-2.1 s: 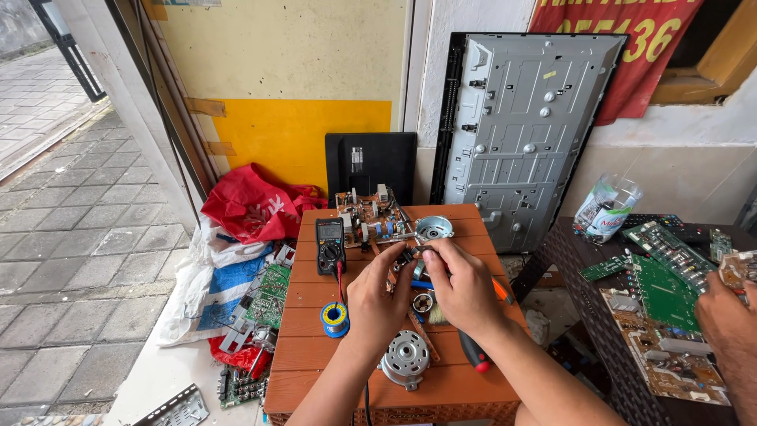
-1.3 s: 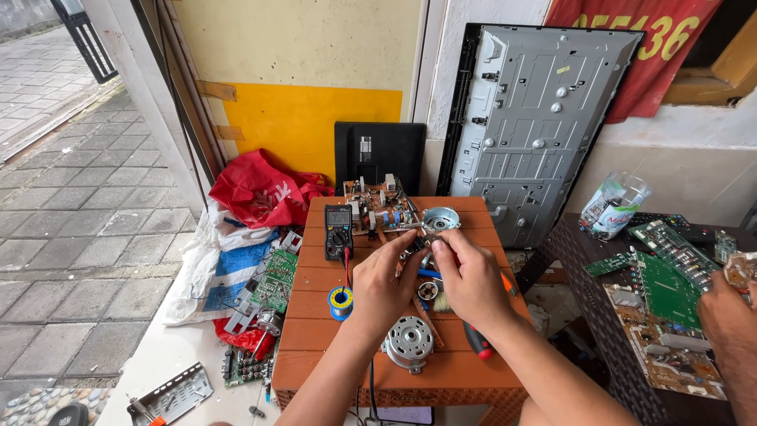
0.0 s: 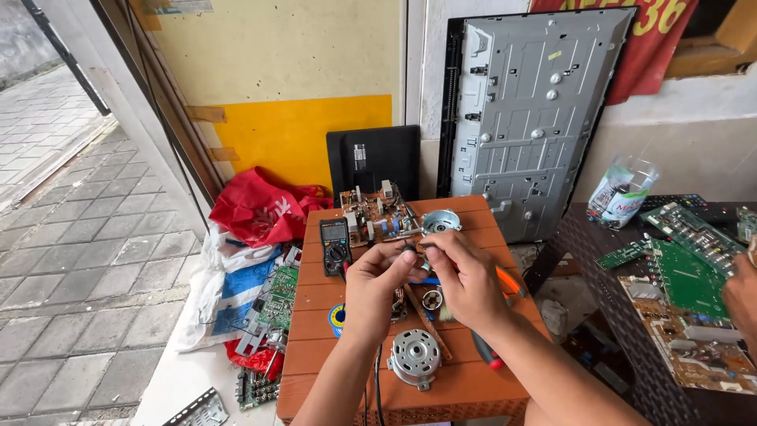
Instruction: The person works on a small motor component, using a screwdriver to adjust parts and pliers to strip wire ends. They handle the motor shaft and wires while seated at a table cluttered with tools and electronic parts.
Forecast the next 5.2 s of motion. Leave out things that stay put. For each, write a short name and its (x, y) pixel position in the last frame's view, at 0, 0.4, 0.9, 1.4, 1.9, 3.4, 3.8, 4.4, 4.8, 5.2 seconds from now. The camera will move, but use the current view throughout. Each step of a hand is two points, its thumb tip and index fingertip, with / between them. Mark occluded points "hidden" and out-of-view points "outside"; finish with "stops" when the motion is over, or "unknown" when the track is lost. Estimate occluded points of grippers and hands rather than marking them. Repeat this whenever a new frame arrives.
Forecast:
left hand: (412, 255)/(412, 245) (417, 256)/(422, 250) (418, 256)/(425, 252) (412, 255)/(414, 255) (418, 256)/(420, 248) (414, 262)/(416, 254) (414, 262)/(415, 251) (419, 261)/(408, 243) (418, 262)/(405, 243) (416, 264)/(406, 251)
right hand: (434, 244)/(420, 244) (444, 249)/(433, 245) (437, 249)/(427, 245) (429, 250)/(425, 246) (443, 248)/(433, 258) (430, 253)/(425, 267) (439, 250)/(428, 261) (434, 248)/(423, 250) (436, 247)/(427, 250) (432, 252)/(427, 267)

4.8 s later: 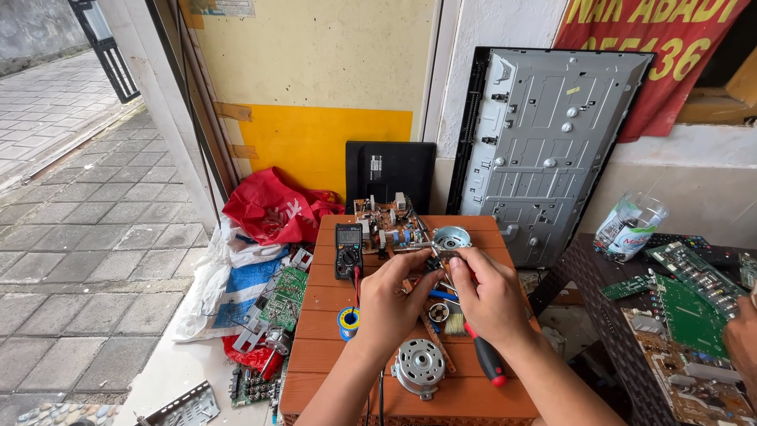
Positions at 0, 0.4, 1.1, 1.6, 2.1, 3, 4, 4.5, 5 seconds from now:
small black motor component with wires: (434, 263) (433, 264) (434, 263) (431, 262) (437, 267) (425, 256) (419, 256) (416, 252) (425, 260)
left hand: (440, 270)/(429, 251) (437, 272)/(431, 259) (435, 270)/(430, 256) (433, 269)/(428, 256) (437, 275)/(432, 262) (442, 266)/(428, 247) (421, 264)/(414, 247) (425, 262)/(415, 247) (425, 264)/(425, 249)
right hand: (457, 258)/(448, 260) (453, 263)/(446, 278) (446, 266)/(439, 283) (450, 262)/(441, 275) (451, 272)/(447, 295) (463, 264)/(438, 246) (435, 269)/(427, 253) (459, 260)/(450, 241) (449, 272)/(440, 259)

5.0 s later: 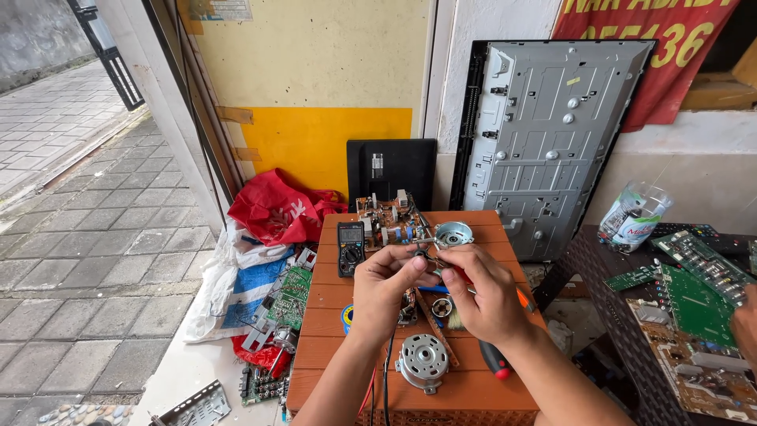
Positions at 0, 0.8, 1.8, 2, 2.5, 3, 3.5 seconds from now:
small black motor component with wires: (422, 257) (427, 256) (432, 255) (431, 254) (432, 254) (430, 251) (424, 240)
left hand: (423, 261)/(423, 247) (429, 261)/(431, 257) (432, 260)/(434, 255) (432, 260)/(434, 257) (433, 260)/(435, 254) (428, 256)/(429, 252) (421, 242)/(421, 242)
right hand: (445, 268)/(436, 256) (461, 247)/(456, 233) (459, 251)/(440, 251) (460, 251)/(441, 250) (460, 251)/(442, 250) (451, 249)/(438, 253) (435, 240)/(425, 252)

